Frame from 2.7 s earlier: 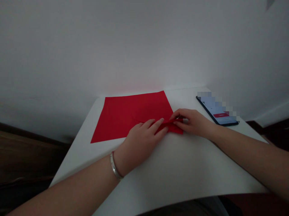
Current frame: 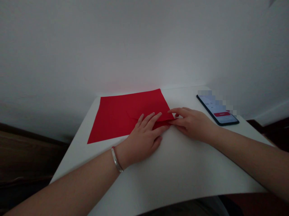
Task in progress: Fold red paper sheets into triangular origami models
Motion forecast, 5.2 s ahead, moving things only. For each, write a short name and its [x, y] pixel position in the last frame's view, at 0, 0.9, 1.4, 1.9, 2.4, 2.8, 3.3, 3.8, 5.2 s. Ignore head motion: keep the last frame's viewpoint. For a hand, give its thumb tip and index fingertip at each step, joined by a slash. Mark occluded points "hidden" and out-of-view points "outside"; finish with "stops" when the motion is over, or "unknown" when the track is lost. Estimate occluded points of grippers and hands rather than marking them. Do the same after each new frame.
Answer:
folded red origami paper: [158, 121] [159, 121] [159, 121] [157, 120] [153, 126] [153, 127] [154, 129] [153, 129] [165, 119]
left hand: [159, 136]/[169, 126] [161, 136]/[169, 126] [161, 136]/[167, 127] [157, 131]/[166, 121] [147, 139]/[156, 122] [135, 136]/[153, 121] [137, 133]/[155, 122] [143, 134]/[150, 120] [148, 118]/[148, 117]
right hand: [176, 123]/[170, 124] [181, 126]/[180, 126] [178, 128]/[171, 121] [173, 126]/[170, 125] [174, 123]/[171, 125] [175, 123]/[171, 124] [177, 123]/[173, 124] [172, 127]/[172, 121] [190, 108]/[196, 106]

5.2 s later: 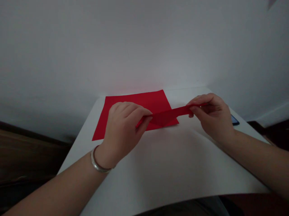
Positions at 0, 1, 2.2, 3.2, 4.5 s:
left hand: [149, 116]/[149, 115] [156, 131]/[165, 127] [158, 128]/[160, 126] [155, 128]/[154, 127] [153, 139]/[153, 138]
right hand: [189, 107]/[194, 105] [178, 123]/[172, 128] [167, 129]/[165, 129] [168, 133]/[161, 131] [167, 131]/[166, 132]

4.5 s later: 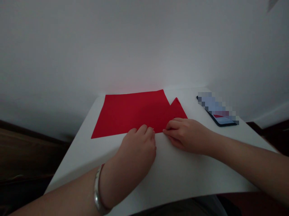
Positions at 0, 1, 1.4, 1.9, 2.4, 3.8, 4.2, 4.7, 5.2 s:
folded red origami paper: [165, 118] [166, 117] [165, 118] [166, 115] [178, 97] [164, 119] [163, 125] [162, 128] [162, 130]
left hand: [152, 144]/[152, 142] [156, 140]/[152, 140] [158, 133]/[157, 124] [158, 134]/[156, 132] [156, 132]/[154, 137] [153, 125]/[149, 98] [147, 128]/[153, 105] [150, 126]/[153, 115] [144, 127]/[153, 116]
right hand: [168, 136]/[166, 136] [170, 136]/[166, 134] [171, 136]/[164, 135] [169, 134]/[165, 133] [178, 117]/[185, 95] [171, 129]/[156, 109] [173, 125]/[158, 112] [171, 122]/[159, 113] [177, 125]/[165, 116]

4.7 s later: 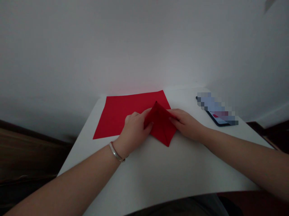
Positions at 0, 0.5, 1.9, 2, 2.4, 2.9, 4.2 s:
left hand: [151, 122]/[153, 112] [145, 123]/[153, 113] [148, 126]/[157, 117] [147, 125]/[155, 116] [143, 124]/[152, 115] [144, 125]/[153, 116] [160, 138]/[161, 121]
right hand: [169, 118]/[159, 111] [175, 122]/[164, 114] [172, 127]/[160, 122] [173, 127]/[161, 124] [175, 127]/[162, 125] [175, 126]/[162, 125] [174, 121]/[162, 119]

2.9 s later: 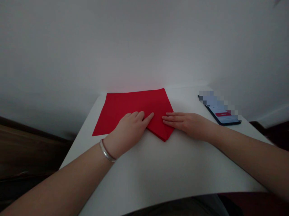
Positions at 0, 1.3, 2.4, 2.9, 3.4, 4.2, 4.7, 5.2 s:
left hand: [143, 124]/[153, 114] [160, 137]/[162, 119] [163, 138]/[169, 123] [167, 140]/[167, 124] [167, 142]/[169, 122] [168, 144]/[170, 123] [150, 121]/[143, 119] [153, 122]/[155, 113]
right hand: [176, 125]/[162, 124] [176, 120]/[163, 117] [177, 117]/[171, 112] [176, 117]/[169, 114] [178, 118]/[169, 114] [174, 119]/[169, 113] [171, 121]/[168, 117] [170, 121]/[164, 110]

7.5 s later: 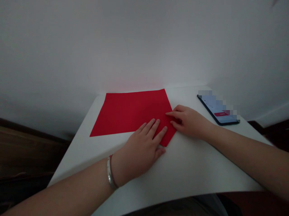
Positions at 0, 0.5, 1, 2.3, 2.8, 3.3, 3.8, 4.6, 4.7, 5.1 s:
folded red origami paper: [161, 124] [160, 123] [159, 122] [157, 121] [158, 124] [157, 124] [159, 125] [165, 130] [165, 130] [163, 129]
left hand: [165, 148]/[168, 129] [169, 162]/[172, 135] [173, 164]/[169, 135] [155, 132]/[150, 114] [157, 126]/[156, 112] [156, 130]/[154, 111] [156, 137]/[156, 118] [153, 132]/[162, 126] [154, 132]/[162, 127] [155, 130]/[155, 128]
right hand: [172, 122]/[166, 115] [171, 129]/[165, 119] [169, 128]/[166, 117] [163, 140]/[162, 116] [164, 138]/[160, 118] [165, 136]/[160, 118] [171, 127]/[164, 121] [171, 132]/[173, 131] [171, 131]/[171, 130] [168, 128]/[167, 127]

